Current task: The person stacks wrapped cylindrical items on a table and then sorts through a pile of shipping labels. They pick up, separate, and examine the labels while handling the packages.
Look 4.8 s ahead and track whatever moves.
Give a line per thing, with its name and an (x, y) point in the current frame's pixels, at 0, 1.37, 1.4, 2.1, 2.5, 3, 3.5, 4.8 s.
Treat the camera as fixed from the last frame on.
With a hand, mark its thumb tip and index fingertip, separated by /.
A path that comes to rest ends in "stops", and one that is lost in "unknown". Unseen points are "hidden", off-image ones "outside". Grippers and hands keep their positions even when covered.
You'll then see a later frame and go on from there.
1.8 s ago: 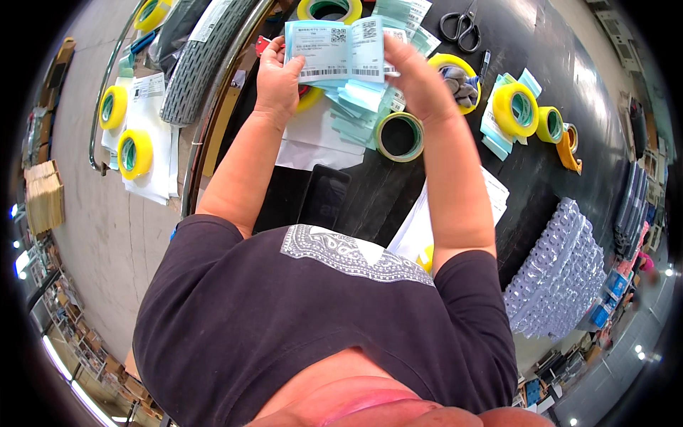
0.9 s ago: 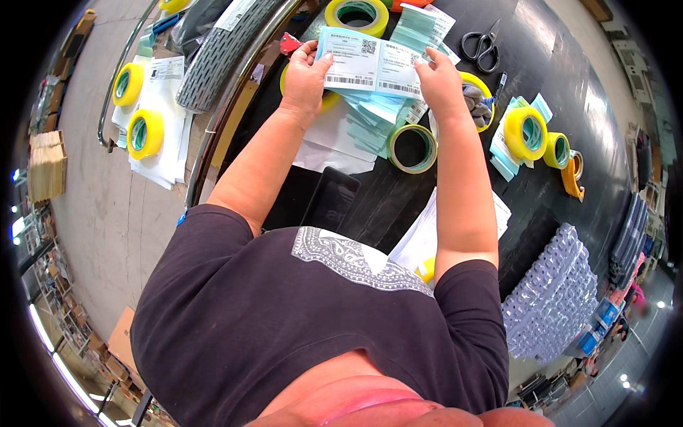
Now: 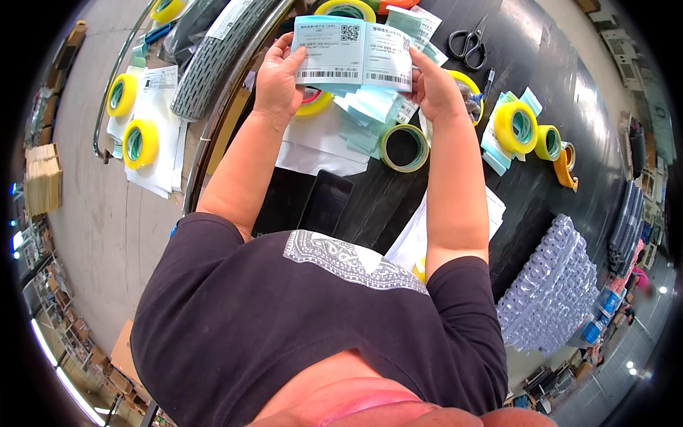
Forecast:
fan-folded stack of shipping labels: (353, 53) (357, 150) (359, 153) (364, 177) (379, 200) (397, 219) (387, 212) (406, 219)
left hand: (301, 49)/(298, 36) (315, 127)/(326, 106) (318, 131)/(329, 110) (333, 163)/(339, 139) (356, 189)/(360, 166) (376, 224)/(386, 203) (366, 219)/(379, 189) (395, 216)/(413, 189)
right hand: (408, 48)/(397, 51) (348, 204)/(371, 184) (352, 206)/(377, 186) (372, 203)/(396, 175) (383, 218)/(389, 192) (393, 230)/(407, 212) (384, 227)/(417, 200) (405, 235)/(419, 222)

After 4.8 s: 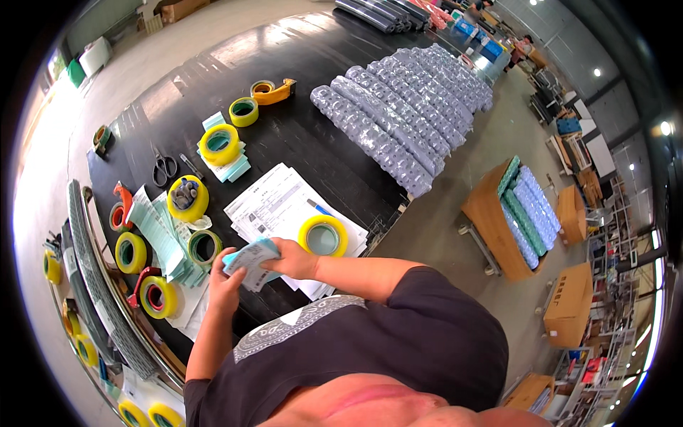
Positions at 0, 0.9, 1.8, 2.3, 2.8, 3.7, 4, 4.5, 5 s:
fan-folded stack of shipping labels: (253, 262) (326, 180) (328, 179) (328, 167) (326, 174) (329, 171) stops
left hand: (245, 270)/(234, 250) (219, 239)/(207, 234) (223, 259)/(213, 250) (224, 258)/(214, 250) (220, 259)/(211, 249) (219, 260)/(209, 251) (219, 261)/(208, 252) (227, 254)/(221, 245) (229, 256)/(219, 249)
right hand: (264, 266)/(258, 252) (336, 180)/(329, 177) (337, 188)/(339, 182) (339, 175)/(341, 171) (335, 187)/(337, 174) (337, 182)/(335, 177) stops

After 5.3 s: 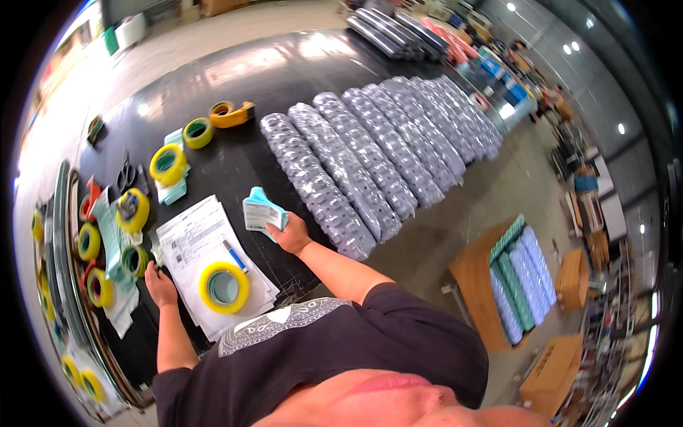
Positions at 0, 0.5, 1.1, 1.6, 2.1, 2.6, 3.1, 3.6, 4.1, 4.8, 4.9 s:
fan-folded stack of shipping labels: (264, 212) (257, 215) (296, 160) (577, 186) (548, 173) (247, 279) (257, 263) (217, 258) (179, 242) (229, 233) (220, 241)
left hand: (159, 272)/(152, 262) (154, 274)/(147, 263) (152, 270)/(145, 260) (155, 269)/(146, 258) (160, 275)/(153, 266) (163, 271)/(153, 260) (143, 230)/(114, 208) (187, 265)/(186, 241) (150, 274)/(142, 256) (198, 279)/(192, 267) (199, 274)/(193, 263)
right hand: (267, 226)/(270, 219) (263, 229)/(265, 221) (296, 177)/(298, 164) (568, 186)/(573, 188) (527, 171)/(547, 173) (255, 292)/(258, 283) (254, 282)/(256, 264) (222, 269)/(217, 249) (185, 241)/(184, 226) (232, 234)/(228, 223) (224, 241)/(219, 230)

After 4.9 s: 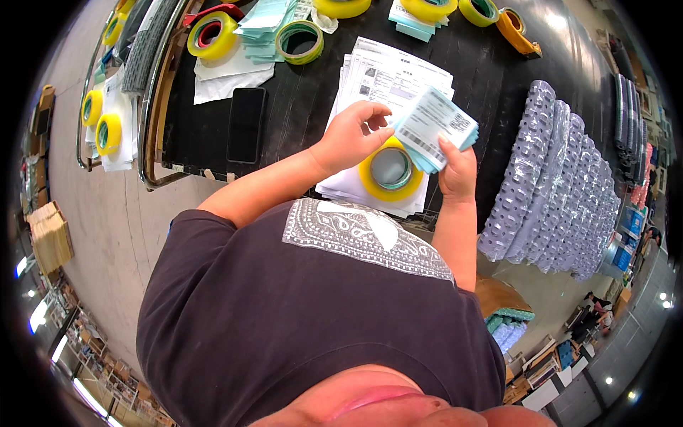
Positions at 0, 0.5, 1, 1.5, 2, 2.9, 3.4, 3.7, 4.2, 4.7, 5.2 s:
fan-folded stack of shipping labels: (434, 129) (387, 90) (399, 93) (393, 92) (413, 94) (418, 97) (418, 99) (419, 97) (418, 104) stops
left hand: (388, 135)/(389, 117) (363, 107)/(355, 93) (409, 156)/(418, 141) (412, 164)/(417, 157) (385, 134)/(388, 128) (377, 115)/(372, 81) (371, 119)/(365, 81) (379, 129)/(383, 86) (397, 144)/(412, 108) (369, 113)/(367, 85) (366, 113)/(365, 87)
right hand: (442, 137)/(440, 117) (395, 92)/(402, 76) (424, 118)/(440, 107) (410, 107)/(428, 89) (450, 113)/(453, 90) (475, 130)/(484, 119) (470, 124)/(482, 118) (450, 123)/(470, 115) (451, 128)/(464, 112) (456, 129)/(467, 115) (457, 131)/(464, 120)

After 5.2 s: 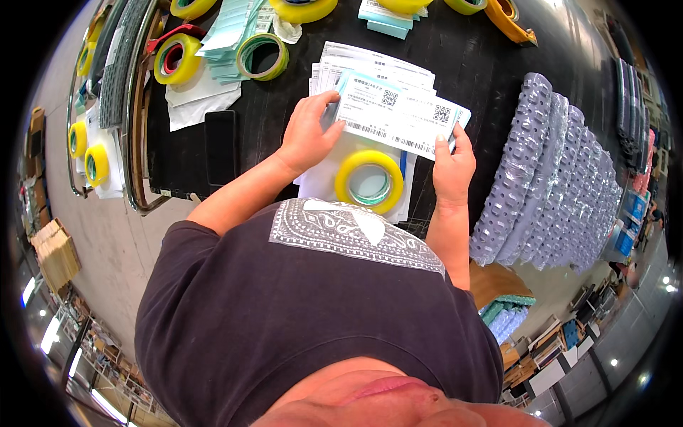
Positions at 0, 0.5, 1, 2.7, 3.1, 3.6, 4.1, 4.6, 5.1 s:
fan-folded stack of shipping labels: (399, 113) (399, 115) (411, 122) (414, 114) (420, 122) (393, 121) (398, 124) (401, 128) (405, 136)
left hand: (340, 125)/(336, 97) (340, 124)/(340, 93) (399, 124)/(424, 82) (344, 90)/(362, 81) (370, 101)/(392, 84) (413, 105)/(414, 92) (405, 105)/(406, 99) (417, 110)/(416, 103) (423, 113)/(421, 111)
right hand: (440, 136)/(448, 121) (442, 138)/(447, 126) (437, 143)/(452, 134) (490, 142)/(484, 142) (487, 143)/(487, 144) (417, 139)/(446, 110) (427, 107)/(422, 96) (431, 115)/(427, 111) (435, 114)/(432, 114)

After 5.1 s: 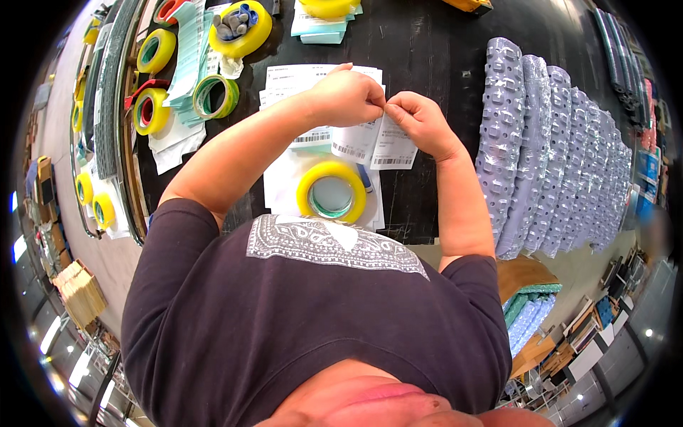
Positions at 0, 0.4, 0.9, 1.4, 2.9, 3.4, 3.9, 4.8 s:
fan-folded stack of shipping labels: (361, 141) (362, 138) (357, 137) (359, 140) (328, 116) (335, 115) (366, 119) (368, 124)
small bundle of shipping labels: hidden hidden hidden hidden (415, 142) (410, 163) stops
left hand: (373, 113)/(373, 110) (374, 107)/(373, 104) (373, 112)/(370, 109) (377, 108)/(376, 106) (326, 114)/(328, 96) (363, 101)/(382, 75) (341, 85)/(370, 61) (351, 86)/(371, 70)
right hand: (386, 110)/(386, 112) (388, 105)/(387, 109) (390, 110)/(388, 110) (390, 106)/(386, 109) (409, 119)/(408, 110) (399, 119)/(404, 90) (453, 131)/(457, 124) (459, 142)/(468, 128)

